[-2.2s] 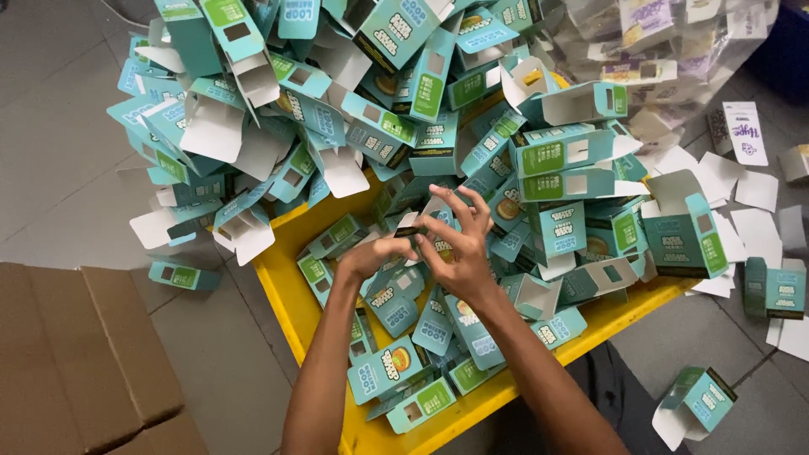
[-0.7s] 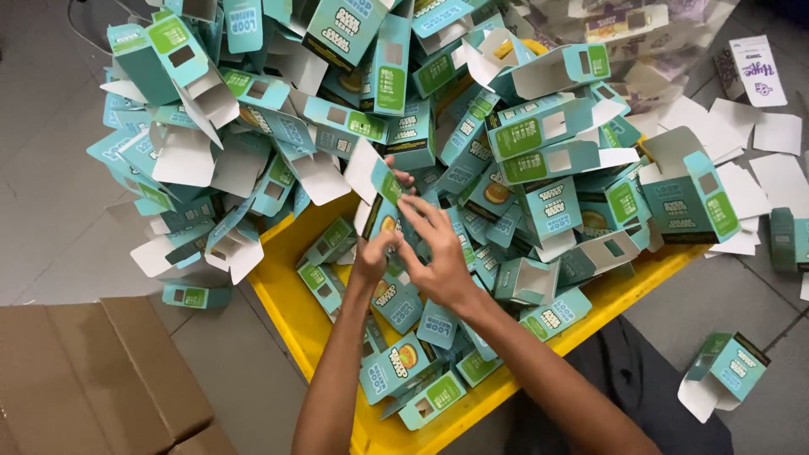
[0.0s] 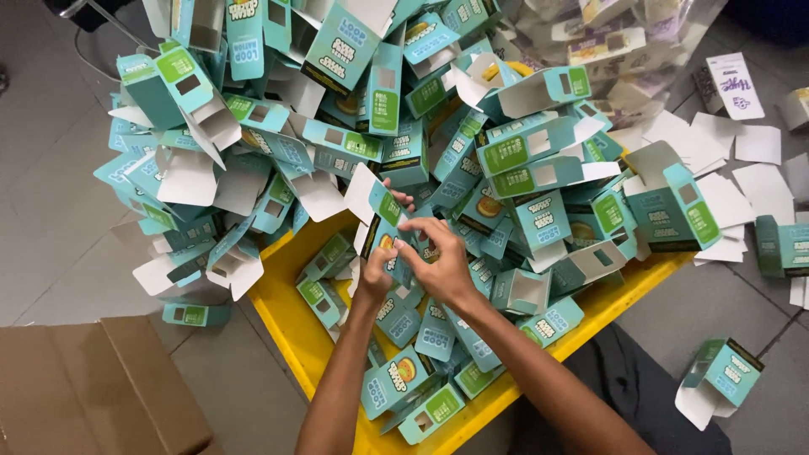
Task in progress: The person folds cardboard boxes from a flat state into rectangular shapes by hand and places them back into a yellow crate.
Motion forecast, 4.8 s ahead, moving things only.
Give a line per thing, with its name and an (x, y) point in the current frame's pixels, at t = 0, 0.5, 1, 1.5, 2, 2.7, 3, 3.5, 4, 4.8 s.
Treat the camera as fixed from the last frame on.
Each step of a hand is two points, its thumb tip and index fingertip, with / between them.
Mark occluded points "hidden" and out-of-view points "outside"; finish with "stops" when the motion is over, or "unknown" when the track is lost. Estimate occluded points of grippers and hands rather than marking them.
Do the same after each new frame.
teal cardboard product box: (383, 221) (372, 239) (372, 226) (377, 210) (414, 249) (424, 245) (429, 246) (429, 248) (432, 246) (446, 245)
left hand: (401, 241)/(393, 181) (345, 236)/(374, 179) (346, 231)/(353, 177) (366, 199)/(342, 216) (446, 289)/(403, 190) (427, 277)/(420, 205) (429, 281)/(425, 206) (414, 278)/(428, 204) (418, 273)/(432, 203) (431, 268)/(446, 207)
right hand: (398, 242)/(399, 225) (416, 232)/(419, 219) (419, 238)/(410, 240) (439, 233)/(415, 229) (423, 254)/(437, 265) (443, 249)/(453, 252) (447, 250)/(454, 246) (440, 258)/(449, 243) (434, 249)/(465, 200) (448, 249)/(500, 178)

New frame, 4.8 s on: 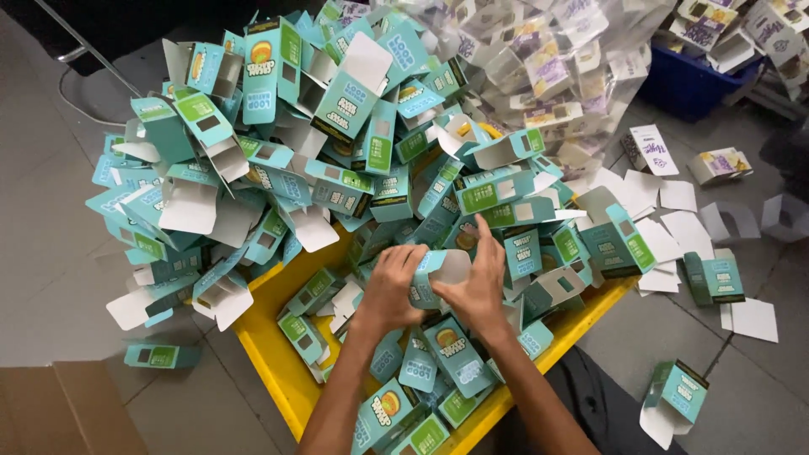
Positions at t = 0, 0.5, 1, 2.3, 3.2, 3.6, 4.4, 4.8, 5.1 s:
teal cardboard product box: (431, 277) (430, 267) (430, 261) (415, 259) (426, 296) (430, 311) (427, 305) stops
left hand: (416, 300)/(430, 242) (430, 284)/(418, 247) (445, 288)/(414, 252) (423, 258)/(400, 230) (428, 271)/(424, 234) (427, 270)/(432, 270) (431, 265)/(415, 247) (438, 274)/(427, 252) (437, 276)/(425, 254)
right hand: (433, 279)/(477, 216) (436, 286)/(460, 226) (453, 279)/(480, 237) (417, 296)/(430, 266) (433, 274)/(436, 255) (444, 265)/(449, 286) (442, 270)/(449, 245) (441, 268)/(438, 249) (439, 264)/(430, 258)

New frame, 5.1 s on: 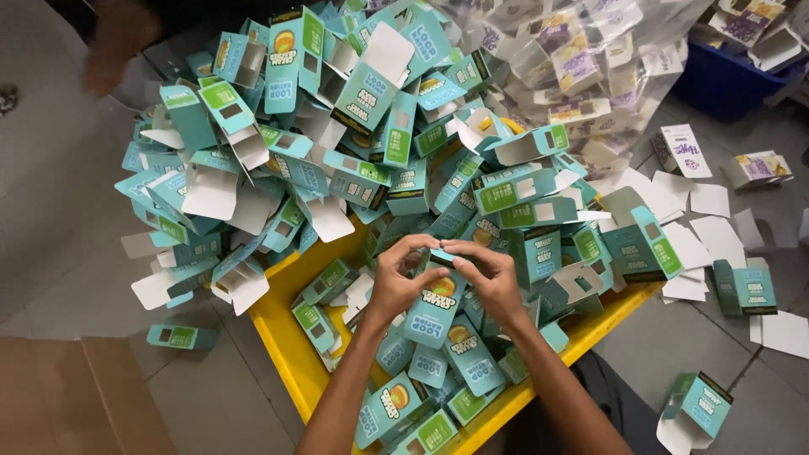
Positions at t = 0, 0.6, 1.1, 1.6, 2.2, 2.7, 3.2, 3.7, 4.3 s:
teal cardboard product box: (437, 297) (431, 300) (431, 299) (425, 308) (425, 306) (427, 308) (426, 309) (428, 295) (430, 293)
left hand: (450, 271)/(439, 248) (447, 273)/(440, 247) (449, 283)/(442, 242) (448, 289)/(444, 251) (445, 286)/(440, 251) (447, 294)/(442, 251) (447, 293)/(441, 246) (443, 272)/(430, 238) (438, 256)/(429, 239)
right hand: (453, 260)/(444, 252) (448, 265)/(443, 251) (453, 263)/(452, 252) (448, 267)/(450, 260) (449, 265)/(450, 256) (449, 268)/(447, 254) (447, 266)/(444, 255) (442, 274)/(441, 232) (445, 267)/(451, 232)

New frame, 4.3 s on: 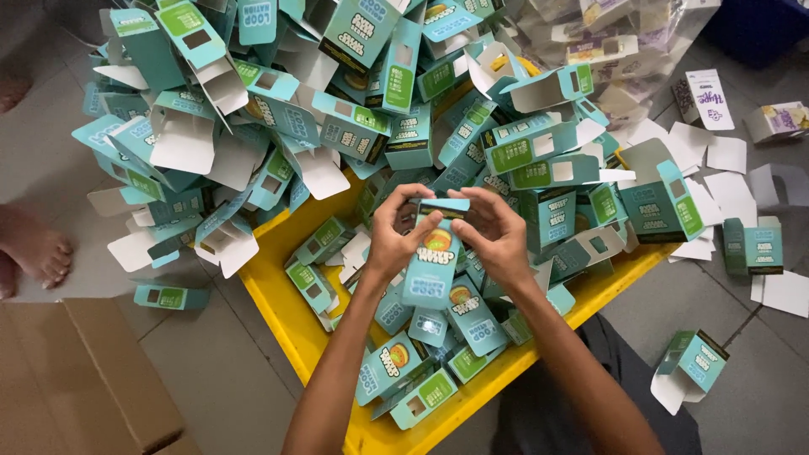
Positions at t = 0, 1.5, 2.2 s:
teal cardboard product box: (434, 254) (428, 232) (429, 228)
left hand: (444, 215)/(434, 195) (450, 235)/(424, 192) (447, 242)/(426, 190)
right hand: (452, 227)/(459, 189) (443, 230)/(453, 210) (459, 218)/(457, 206)

